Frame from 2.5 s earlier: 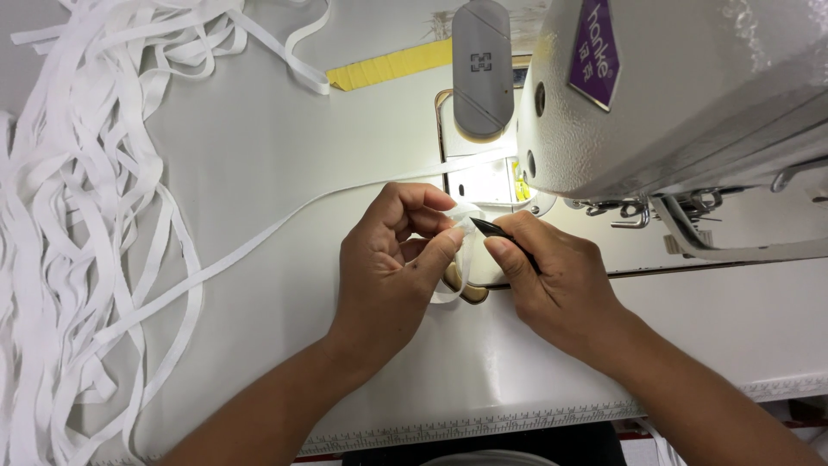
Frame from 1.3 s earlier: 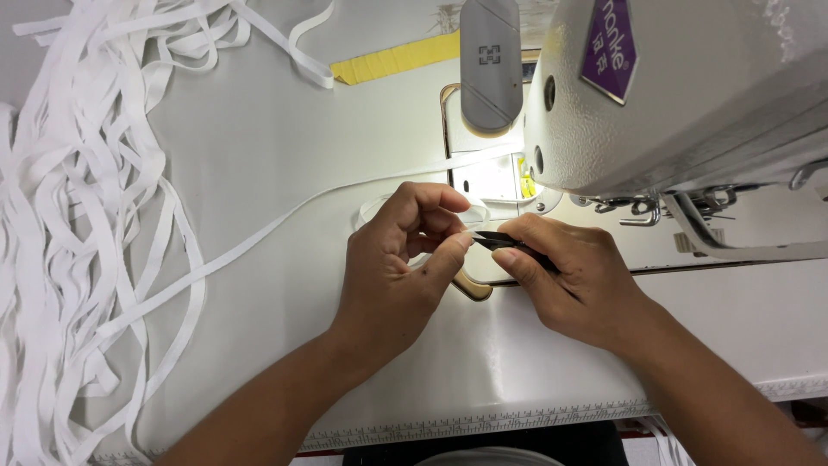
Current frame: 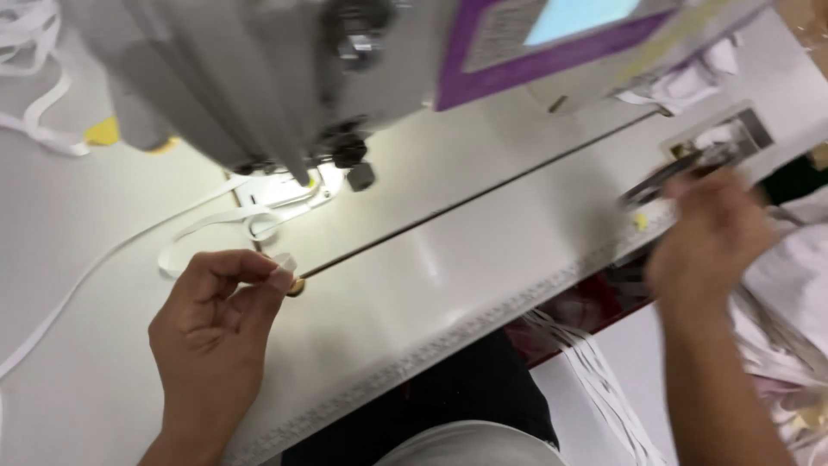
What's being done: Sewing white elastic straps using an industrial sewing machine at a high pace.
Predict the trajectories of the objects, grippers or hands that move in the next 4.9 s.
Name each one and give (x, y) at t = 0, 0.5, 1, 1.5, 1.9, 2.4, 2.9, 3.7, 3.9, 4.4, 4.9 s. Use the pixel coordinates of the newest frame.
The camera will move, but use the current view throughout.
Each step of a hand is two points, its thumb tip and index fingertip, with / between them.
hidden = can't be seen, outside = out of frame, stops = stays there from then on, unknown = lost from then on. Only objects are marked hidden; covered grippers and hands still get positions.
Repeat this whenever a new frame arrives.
black thread snips: (678, 173) (761, 160) stops
white elastic strap: (252, 214) (278, 250) (327, 274) (343, 259) (356, 225) (329, 201) (304, 203) (239, 164) (240, 164) (241, 163) (239, 170)
left hand: (285, 275)/(269, 269) (398, 322)/(396, 301) (396, 433)/(383, 379) (376, 381)/(382, 382) (329, 248)/(332, 247) (307, 209)/(307, 220) (289, 196)/(290, 205) (274, 222)/(299, 203) (270, 228)/(297, 197) (275, 228)/(298, 203) (277, 247)/(295, 212)
right hand: (688, 182)/(696, 180) (706, 131)/(685, 118) (407, 403)/(407, 401) (398, 365)/(402, 375) (466, 195)/(461, 199) (456, 164)/(429, 156) (365, 216)/(336, 203) (367, 217)/(325, 200) (369, 214)/(328, 196) (366, 207)/(364, 203) (379, 181)/(398, 185)

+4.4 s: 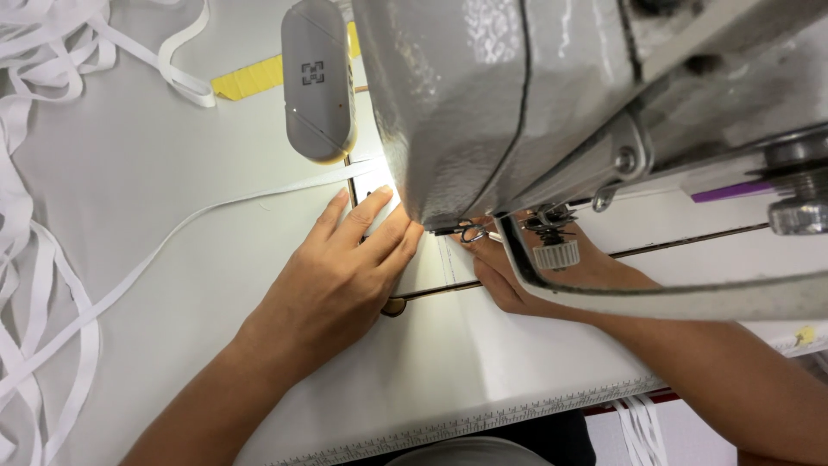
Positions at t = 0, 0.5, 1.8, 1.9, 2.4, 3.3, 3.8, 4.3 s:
white elastic strap: (362, 168) (354, 171) (277, 187) (276, 186) (289, 178) (364, 202) (593, 404) (619, 454)
left hand: (382, 253)/(412, 228) (374, 266)/(405, 235) (339, 247)/(362, 272) (341, 249)/(362, 271) (349, 241)/(369, 261) (352, 360)/(389, 317) outside outside
right hand: (485, 250)/(482, 243) (502, 217)/(520, 226) (482, 212)/(484, 214) (482, 212)/(479, 212) (492, 226)/(479, 210) (489, 344)/(461, 347) outside outside

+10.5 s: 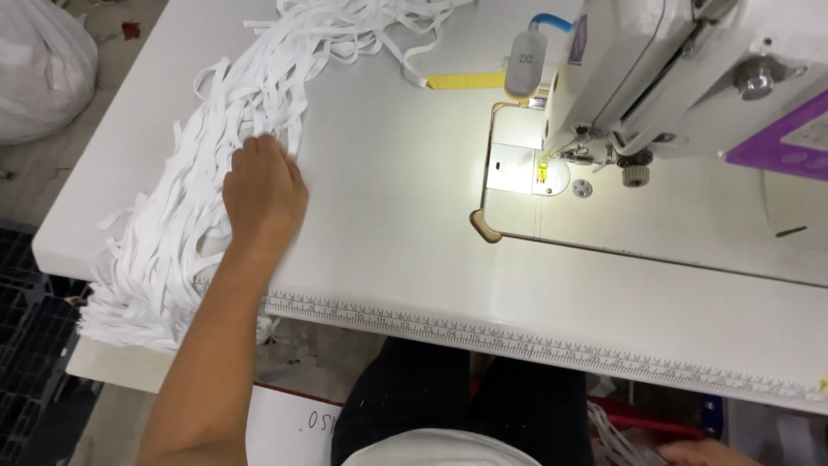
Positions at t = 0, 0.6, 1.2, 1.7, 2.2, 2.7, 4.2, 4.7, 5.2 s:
white elastic strap: hidden hidden (444, 208) (385, 137) (426, 135) (512, 121) (535, 155) (514, 144) (519, 151)
right hand: (752, 441)/(731, 423) (663, 294)/(648, 284) (637, 195)/(630, 181) (678, 159)/(677, 159) (784, 212)/(784, 198) (619, 213)/(639, 185) outside/(816, 420) outside outside

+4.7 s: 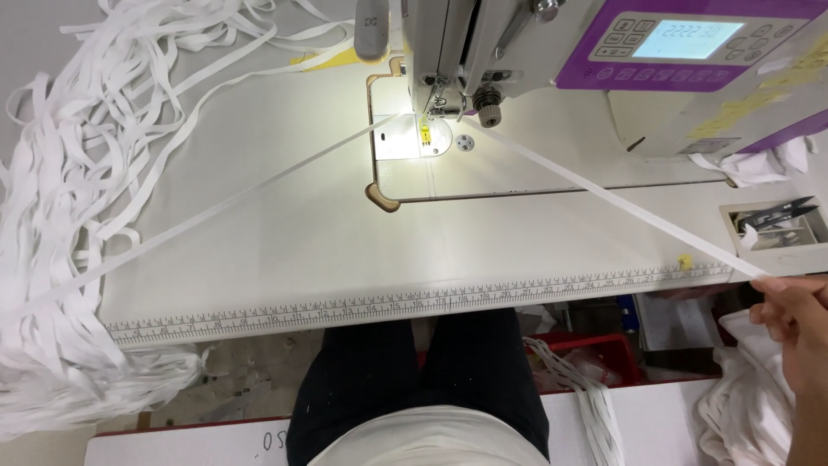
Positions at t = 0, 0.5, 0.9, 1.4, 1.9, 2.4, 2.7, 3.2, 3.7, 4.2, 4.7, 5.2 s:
white elastic strap: (399, 116) (389, 117) (409, 96) (402, 100) (395, 102) (401, 103) (405, 105) (404, 107) (399, 107) (400, 111) (401, 104) (409, 96)
right hand: (767, 276)/(757, 284) (740, 258)/(734, 250) (458, 283)/(454, 270) (460, 297)/(449, 294) (474, 316)/(447, 301) (451, 308)/(454, 300) (451, 314)/(455, 303) (456, 306)/(451, 312) (458, 291)/(460, 305) (447, 311)/(454, 313) (442, 313)/(439, 304) (434, 286)/(431, 301)

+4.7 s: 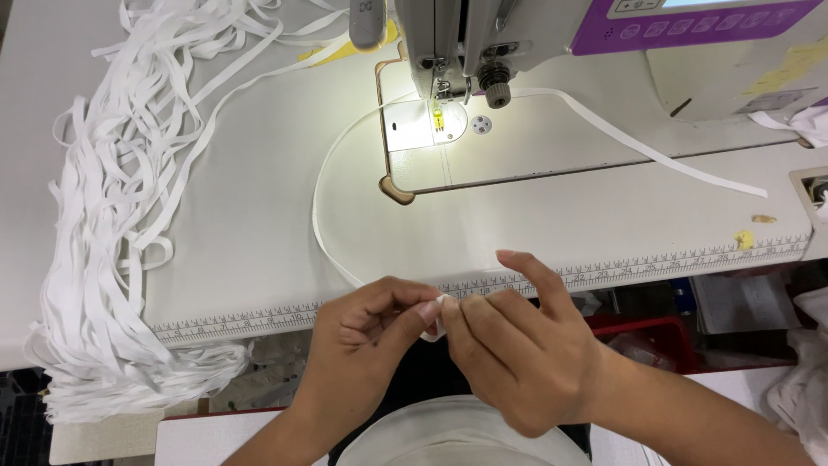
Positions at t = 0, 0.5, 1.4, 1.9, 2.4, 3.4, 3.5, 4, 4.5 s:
white elastic strap: (395, 100) (403, 90) (399, 91) (401, 78) (449, 130) (435, 141) (382, 99) (373, 104) (371, 105)
left hand: (432, 307)/(442, 311) (428, 298)/(435, 288) (419, 292)/(423, 300) (425, 247)/(427, 254) (425, 131)/(418, 138) (403, 135)/(413, 145) (401, 133)/(408, 148) (406, 139)/(407, 153) (408, 132)/(397, 150)
right hand: (450, 322)/(448, 312) (444, 291)/(442, 306) (438, 288)/(440, 301) (446, 253)/(448, 260) (475, 154)/(458, 132) (466, 150)/(469, 151) (462, 155)/(477, 159) (467, 146)/(485, 160) (460, 159)/(479, 177)

